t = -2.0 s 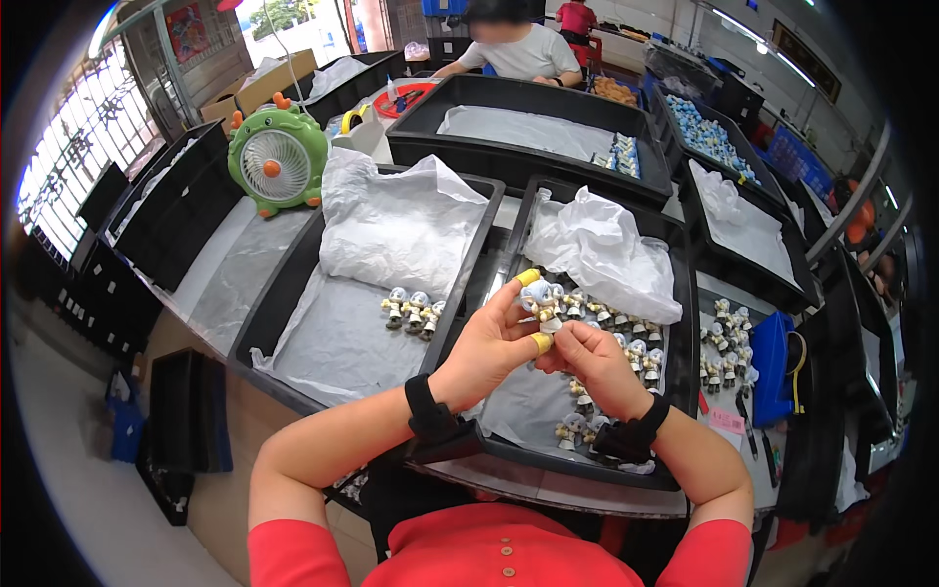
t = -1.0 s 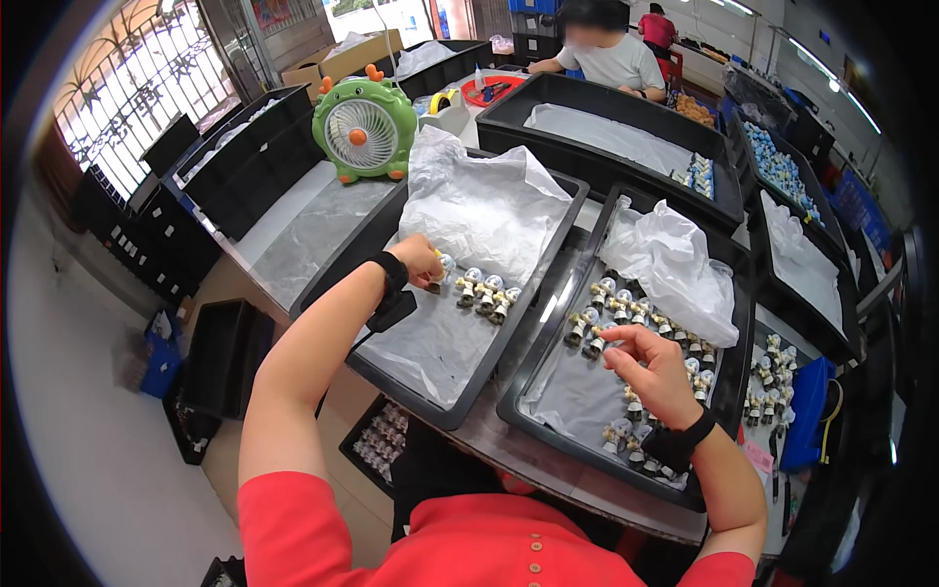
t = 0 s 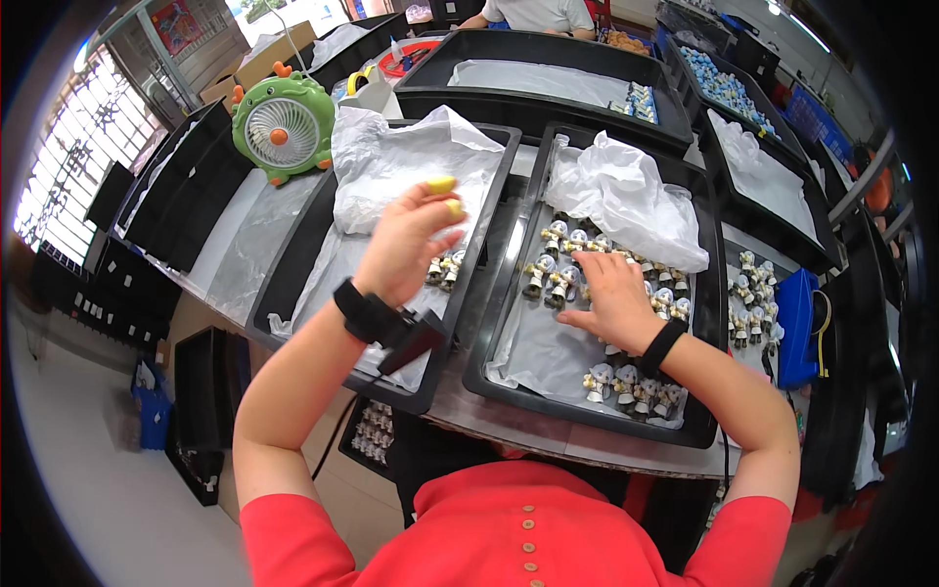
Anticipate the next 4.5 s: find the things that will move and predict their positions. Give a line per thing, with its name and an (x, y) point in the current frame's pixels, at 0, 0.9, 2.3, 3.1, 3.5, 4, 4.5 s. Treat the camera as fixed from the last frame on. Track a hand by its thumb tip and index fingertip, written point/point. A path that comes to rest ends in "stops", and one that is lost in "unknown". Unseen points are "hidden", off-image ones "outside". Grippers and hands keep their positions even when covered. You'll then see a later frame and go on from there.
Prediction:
white-haired doll figurine: (562, 285) (566, 252) (567, 259) (563, 273) (567, 274) (575, 268) (573, 263)
left hand: (454, 204)/(456, 183) (551, 263)/(550, 222) (551, 250)/(560, 234) (560, 256)/(579, 246) (545, 245)/(578, 244) (571, 272)/(582, 238) (567, 266)/(577, 228)
right hand: (568, 314)/(579, 254) (570, 294)/(589, 196) (563, 302)/(600, 195) (554, 311)/(563, 225) (555, 316)/(562, 237) (578, 284)/(575, 222) (577, 285)/(597, 196)

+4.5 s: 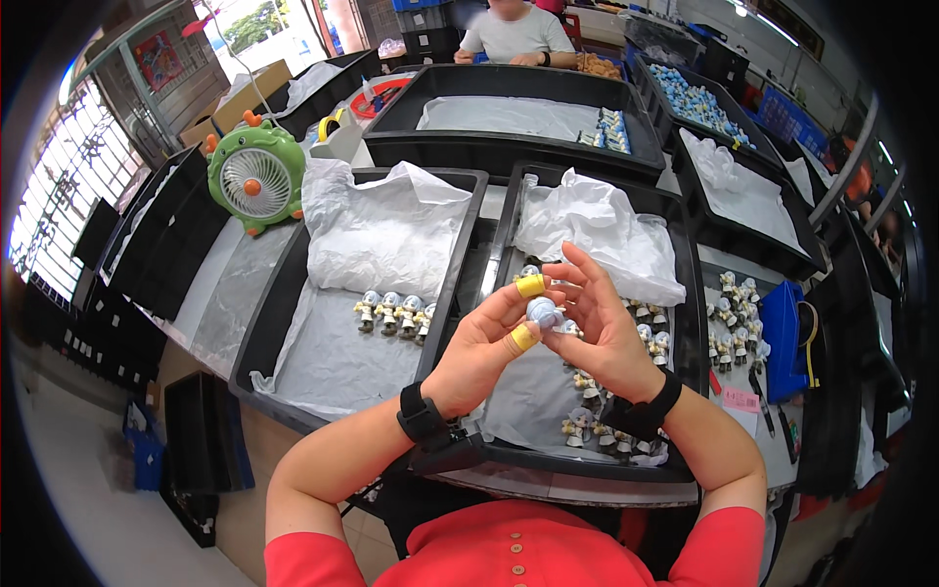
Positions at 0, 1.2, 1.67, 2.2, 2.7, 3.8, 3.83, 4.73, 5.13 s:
thin black craft knife: hidden hidden hidden hidden (726, 339) (556, 322) stops
left hand: (535, 322)/(545, 280) (524, 311)/(526, 268) (520, 322)/(527, 278) (529, 326)/(538, 287) (542, 332)/(547, 287) (529, 317)/(530, 275) stops
right hand: (547, 338)/(564, 246) (559, 325)/(560, 305) (715, 265)/(708, 255) (681, 394)/(685, 374) (725, 329)/(700, 312) (565, 345)/(552, 291) stops

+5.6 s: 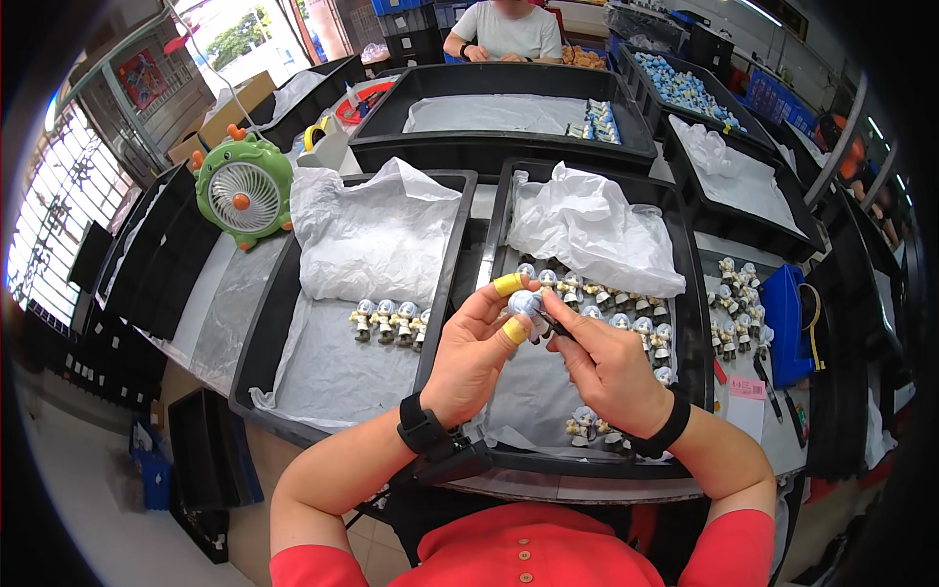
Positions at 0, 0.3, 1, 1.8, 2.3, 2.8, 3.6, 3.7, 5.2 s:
white-haired doll figurine: (527, 311) (527, 312) (527, 313) (528, 311) (528, 312) (535, 314) (533, 321) (532, 322) (519, 288)
thin black craft knife: (556, 324) (558, 325) (557, 326) (559, 326) (558, 327) (572, 307) hidden hidden hidden
right hand: (560, 349)/(548, 290) (562, 349)/(548, 291) (562, 345)/(547, 291) (561, 344)/(547, 289) (561, 344)/(546, 290) (561, 336)/(557, 301) (703, 367)/(696, 347) (702, 370)/(696, 348) (553, 309)/(567, 275)

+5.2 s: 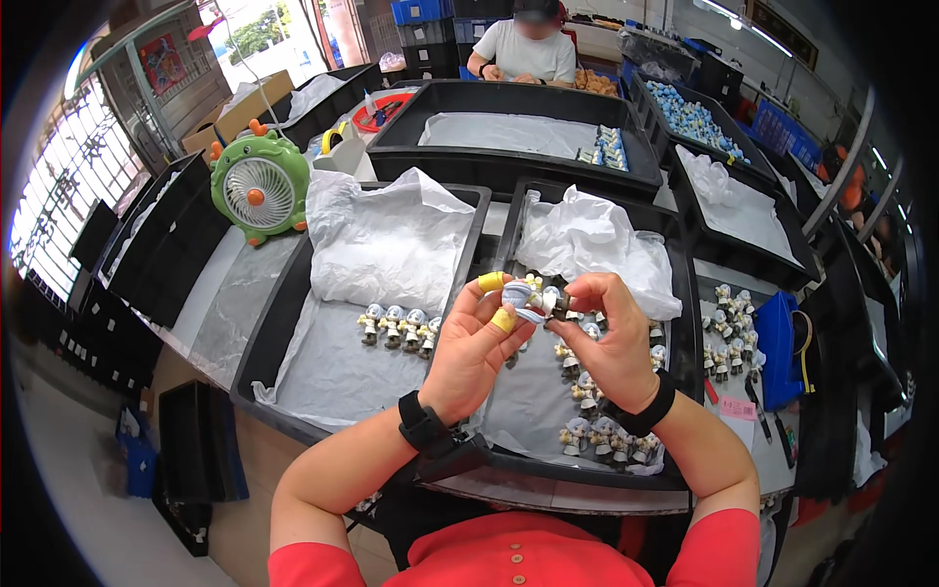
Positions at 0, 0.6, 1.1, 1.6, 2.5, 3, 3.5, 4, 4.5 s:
white-haired doll figurine: (533, 299) (530, 298) (523, 295) (471, 272) (359, 313) (354, 319) stops
white-haired doll figurine: (574, 436) (574, 436) (574, 436) (574, 436) (574, 436) (574, 436) (574, 436) (575, 436) (551, 324)
left hand: (507, 304)/(506, 276) (507, 305)/(510, 270) (503, 302)/(506, 276) (478, 262)/(470, 240) (359, 305)/(356, 304) (511, 327)/(513, 310) (548, 305)/(553, 285) (519, 304)/(528, 288) (539, 325)/(542, 298)
right hand: (559, 323)/(574, 292) (556, 321)/(574, 287) (549, 321)/(561, 290) (529, 344)/(529, 305) (557, 318)/(549, 299) outside (765, 567)/(751, 551) (588, 427)/(571, 414) (564, 326)/(547, 300)

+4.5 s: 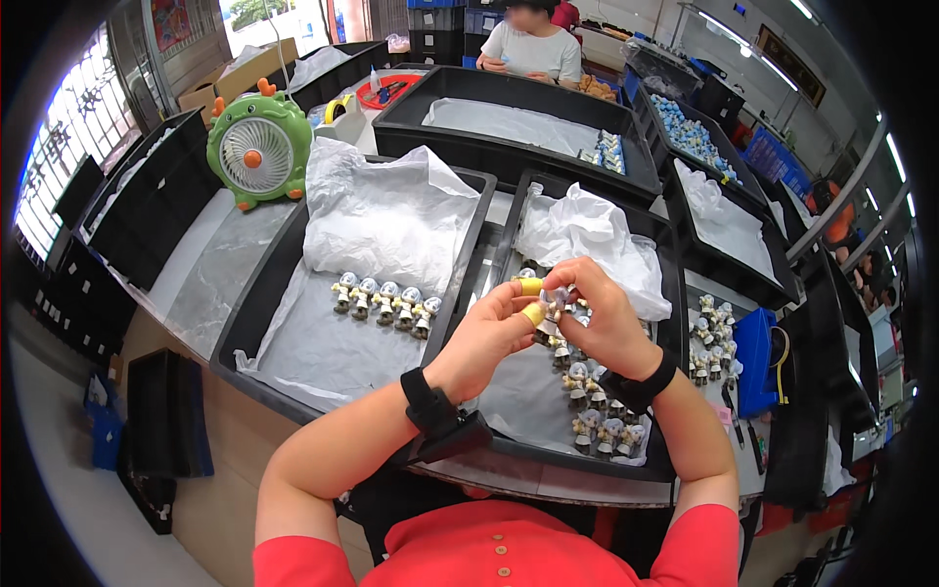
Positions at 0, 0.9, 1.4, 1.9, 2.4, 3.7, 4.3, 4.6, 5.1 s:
white-haired doll figurine: (553, 313) (549, 308) (544, 300) (541, 305) (540, 306) (538, 305) (534, 298) stops
left hand: (542, 312)/(544, 287) (527, 298)/(538, 278) (521, 293)/(537, 274) (521, 302)/(527, 287) (518, 284)/(550, 282) (513, 285)/(545, 287) (509, 286)/(543, 282) stops
right hand: (564, 316)/(551, 288) (559, 315)/(556, 272) (532, 348)/(546, 261) (536, 343)/(552, 264) (533, 349)/(560, 256) (532, 350)/(547, 267) (540, 343)/(559, 255) stops

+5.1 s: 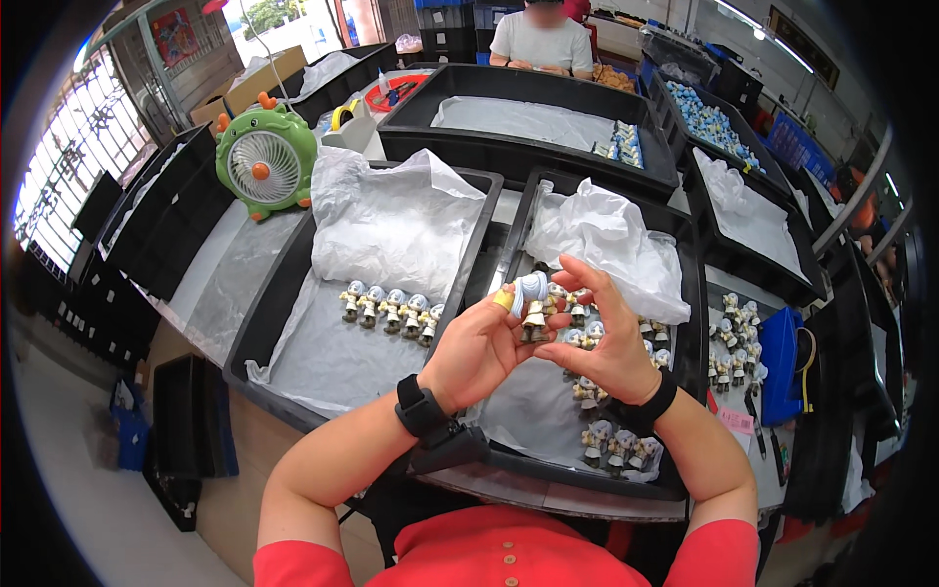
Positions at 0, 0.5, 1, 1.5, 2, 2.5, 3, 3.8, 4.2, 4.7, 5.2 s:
white-haired doll figurine: (533, 304) (543, 313) (558, 297) (554, 298) (543, 301) (535, 305) (339, 253) (317, 285) hidden hidden hidden
white-haired doll figurine: (587, 395) (587, 395) (587, 395) (587, 395) (587, 395) (587, 395) (587, 395) (587, 395) (576, 390) (548, 320) (556, 312)
left hand: (507, 291)/(544, 283) (514, 289)/(548, 279) (493, 274)/(520, 260) (531, 309)/(540, 278) (547, 324)/(543, 278) (543, 321)/(535, 277) (346, 255)/(338, 241) (329, 272)/(318, 267) (546, 308)/(557, 287) (559, 333)/(548, 285) (542, 310)/(552, 269)
right hand: (543, 354)/(565, 258) (537, 357)/(550, 270) (561, 333)/(571, 255) (561, 335)/(569, 265) (556, 330)/(561, 278) (547, 346)/(564, 267) (560, 326)/(580, 248) (566, 340)/(564, 317) (585, 393)/(571, 361) (549, 359)/(548, 271) (551, 351)/(575, 255)

